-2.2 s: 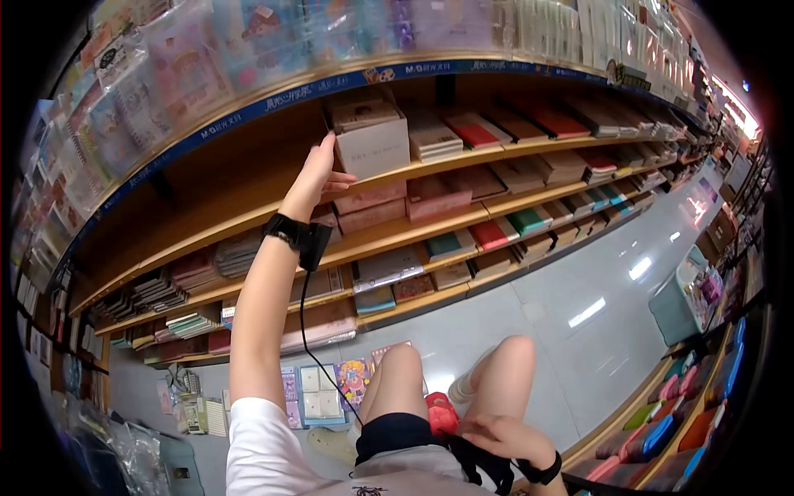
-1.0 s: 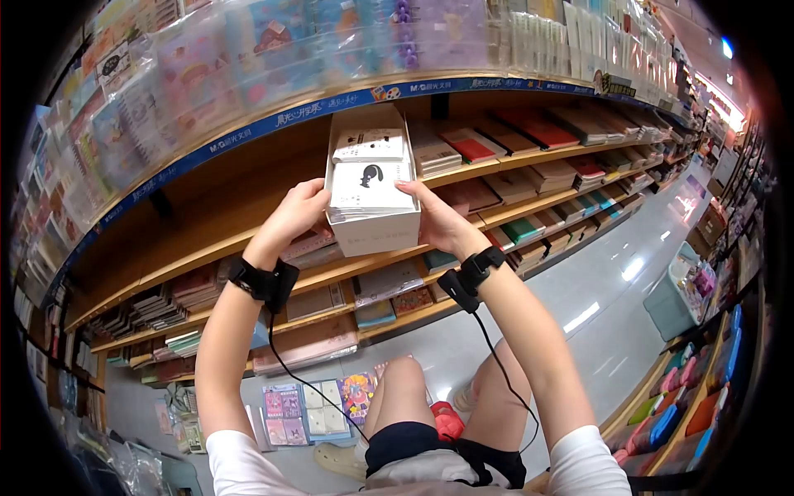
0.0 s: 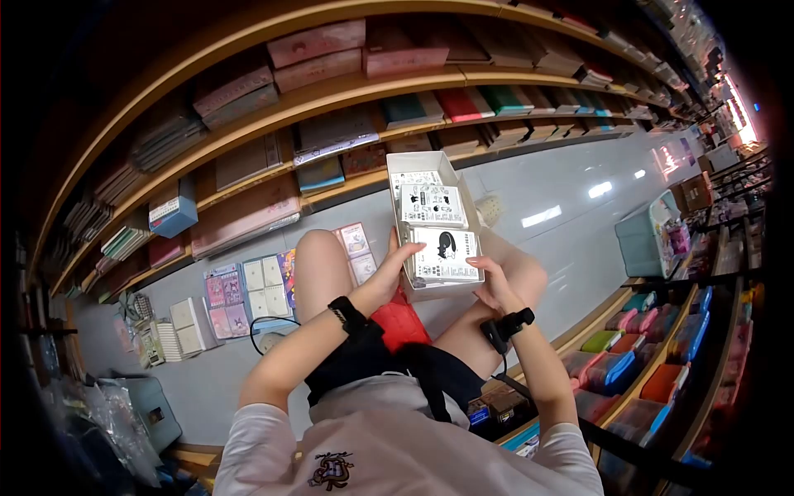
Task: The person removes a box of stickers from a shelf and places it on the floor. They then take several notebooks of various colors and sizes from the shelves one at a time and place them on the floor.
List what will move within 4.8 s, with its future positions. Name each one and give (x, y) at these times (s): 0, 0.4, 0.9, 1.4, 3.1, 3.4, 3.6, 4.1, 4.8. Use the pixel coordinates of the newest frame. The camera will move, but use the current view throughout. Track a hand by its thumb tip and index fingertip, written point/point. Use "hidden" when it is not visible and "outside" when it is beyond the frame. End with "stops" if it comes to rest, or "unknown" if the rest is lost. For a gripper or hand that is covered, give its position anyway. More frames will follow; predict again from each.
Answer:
white box of stickers: (433, 223) (418, 221) (398, 227) (398, 223) (396, 234) stops
left hand: (421, 244)/(404, 220) (421, 237)/(405, 228) (398, 235)/(400, 237) (405, 240)/(401, 234) unknown
right hand: (472, 258)/(455, 251) (449, 244)/(435, 238) (425, 245)/(417, 231) (417, 249)/(418, 247) unknown

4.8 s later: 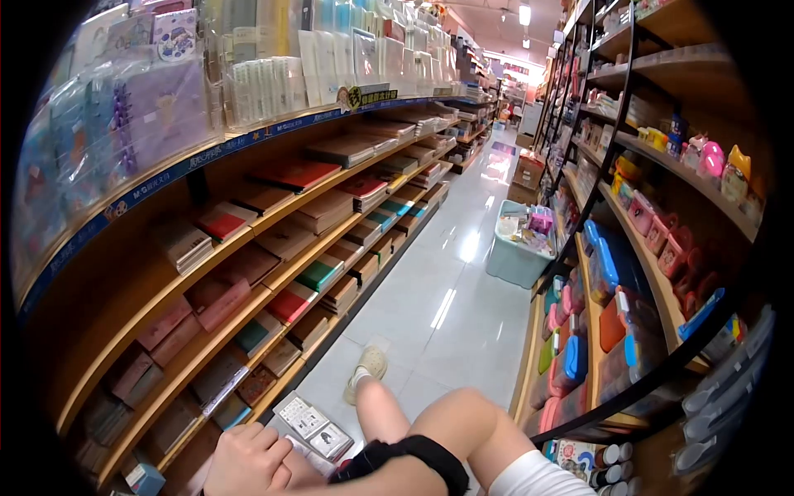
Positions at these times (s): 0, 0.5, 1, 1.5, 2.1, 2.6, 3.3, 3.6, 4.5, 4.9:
left hand: (284, 467)/(280, 458) (292, 461)/(288, 454) (304, 447)/(314, 424) (274, 389)/(287, 379) (206, 269)/(190, 239) (201, 262)/(192, 243) (195, 264)/(191, 244) (195, 265)/(198, 253) (190, 253)/(161, 238) (192, 264)/(161, 243)
right hand: outside outside outside outside (396, 465)/(391, 473) (388, 467)/(382, 474) (371, 476)/(367, 482) (373, 478)/(368, 484) (256, 275)/(243, 253) (230, 254)/(229, 230)

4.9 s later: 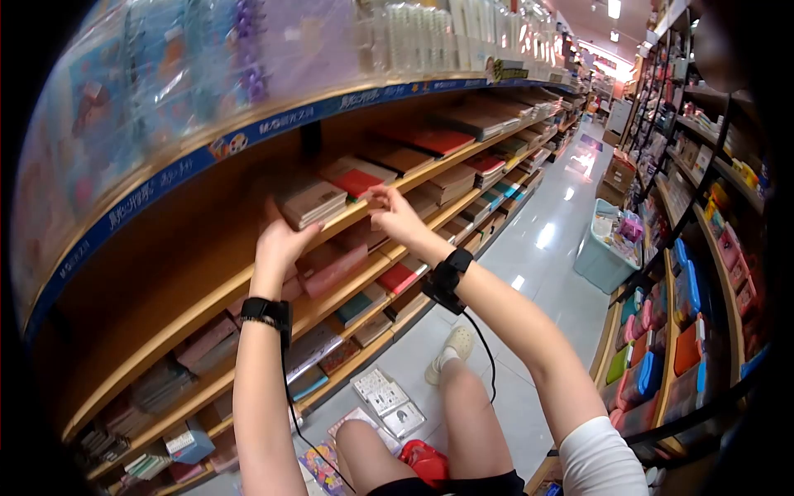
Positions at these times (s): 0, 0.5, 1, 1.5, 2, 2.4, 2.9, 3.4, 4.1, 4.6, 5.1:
stack of sky-pattern notebooks: (308, 198) (303, 198) (303, 209) (337, 236) (354, 283) (403, 430) (381, 463) (385, 464) (400, 397) (415, 369) (415, 376)
left hand: (323, 224)/(276, 195) (320, 227)/(281, 201) (333, 259)/(288, 223) (338, 300)/(311, 271) (298, 313)/(338, 286) (384, 434)/(396, 390) (380, 469)/(382, 439) (398, 473)/(393, 450) (388, 407)/(376, 405) (384, 438)/(383, 432) (383, 440)/(383, 435)
right hand: (372, 218)/(369, 189) (348, 230)/(351, 197) (349, 249)/(353, 210) (391, 251)/(374, 252) (403, 300)/(385, 292) (477, 435)/(456, 430) outside/(430, 464) outside/(414, 455) (402, 419)/(420, 400) (413, 393)/(435, 375) (419, 394)/(430, 370)

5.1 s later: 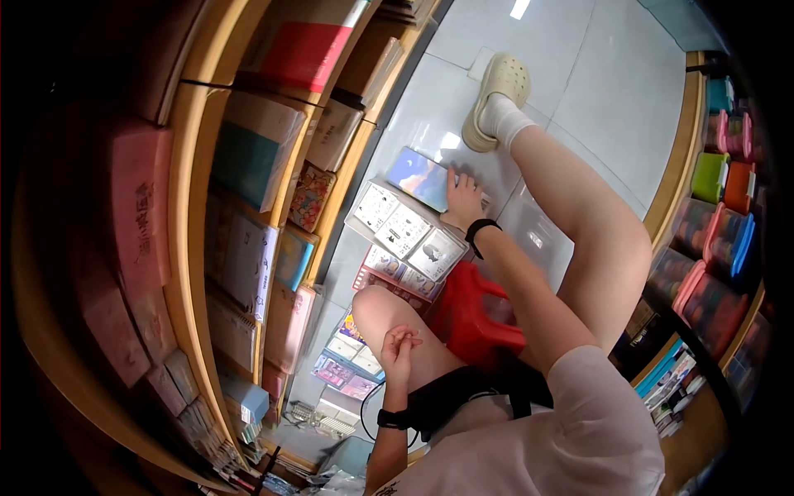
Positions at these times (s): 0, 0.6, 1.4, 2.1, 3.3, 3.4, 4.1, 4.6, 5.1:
left hand: (407, 336)/(406, 326) (418, 334)/(417, 325) (431, 344)/(430, 335) (420, 422)/(412, 413) (336, 491)/(338, 485) (327, 490)/(332, 484) outside (400, 489)/(397, 472) (476, 373)/(476, 346)
right hand: (445, 216)/(454, 170) (460, 213)/(460, 172) (454, 208)/(458, 169) (518, 383)/(492, 344) (510, 344)/(491, 327) (507, 351)/(488, 334) (518, 346)/(499, 332) (589, 354)/(580, 338) (662, 328)/(663, 315)

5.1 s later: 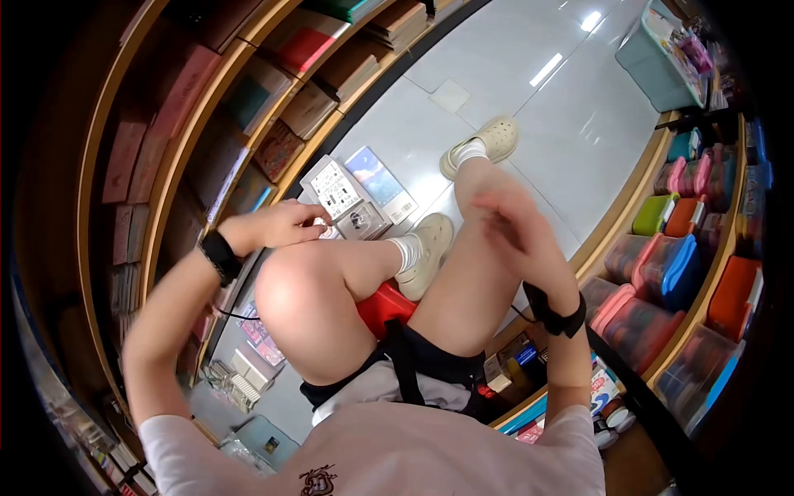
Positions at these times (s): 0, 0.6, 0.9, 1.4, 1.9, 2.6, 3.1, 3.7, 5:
red and white notebooks: (146, 4) (146, 4) (146, 4) (146, 4) (145, 3) (142, 1) (134, 5) (101, 37) (484, 266)
left hand: (322, 233)/(332, 223) (444, 201)/(450, 189) (343, 203)/(352, 187) (116, 150)/(117, 139) (116, 33)/(118, 26) (118, 35)/(118, 36) (117, 31)/(122, 37) (70, 115)/(65, 90) (375, 259)/(385, 169)
right hand: (494, 229)/(481, 203) (522, 212)/(513, 193) (560, 288)/(561, 268) (516, 356)/(522, 303) (425, 388)/(423, 314) (457, 383)/(444, 334) (482, 375)/(479, 332) (412, 387)/(403, 334) (525, 340)/(559, 283)

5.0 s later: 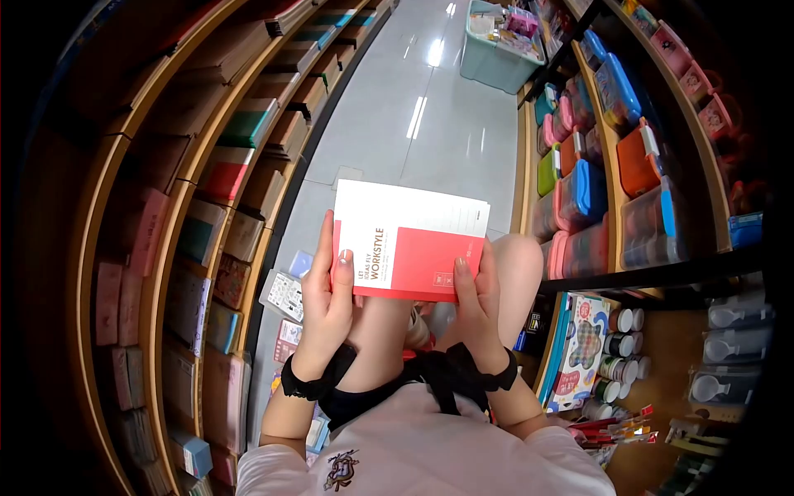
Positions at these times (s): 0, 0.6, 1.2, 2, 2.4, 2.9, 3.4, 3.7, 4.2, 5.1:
red and white notebooks: (409, 242) (380, 218) (328, 248) (352, 258) (352, 251) stops
brown Capable notebook: (132, 89) (132, 89) (132, 89) (132, 89) (132, 89) (132, 89) (132, 89) (135, 87) (141, 84) (460, 214)
left hand: (347, 256)/(332, 215) (354, 270)/(366, 246) (321, 254)/(326, 256) (349, 265)/(347, 269) (334, 233)/(335, 233) (136, 128)/(133, 119) (132, 100)/(128, 100) (132, 103)/(126, 107) (137, 100)/(132, 101) (425, 265)/(439, 230)
right hand: (458, 264)/(461, 229) (428, 264)/(442, 228) (384, 296)/(367, 281) (409, 282)/(405, 273) (399, 301)/(393, 294) (381, 302)/(365, 299) (373, 299)/(362, 304) (372, 302)/(362, 310) (370, 305)/(360, 313) (485, 257)/(458, 237)

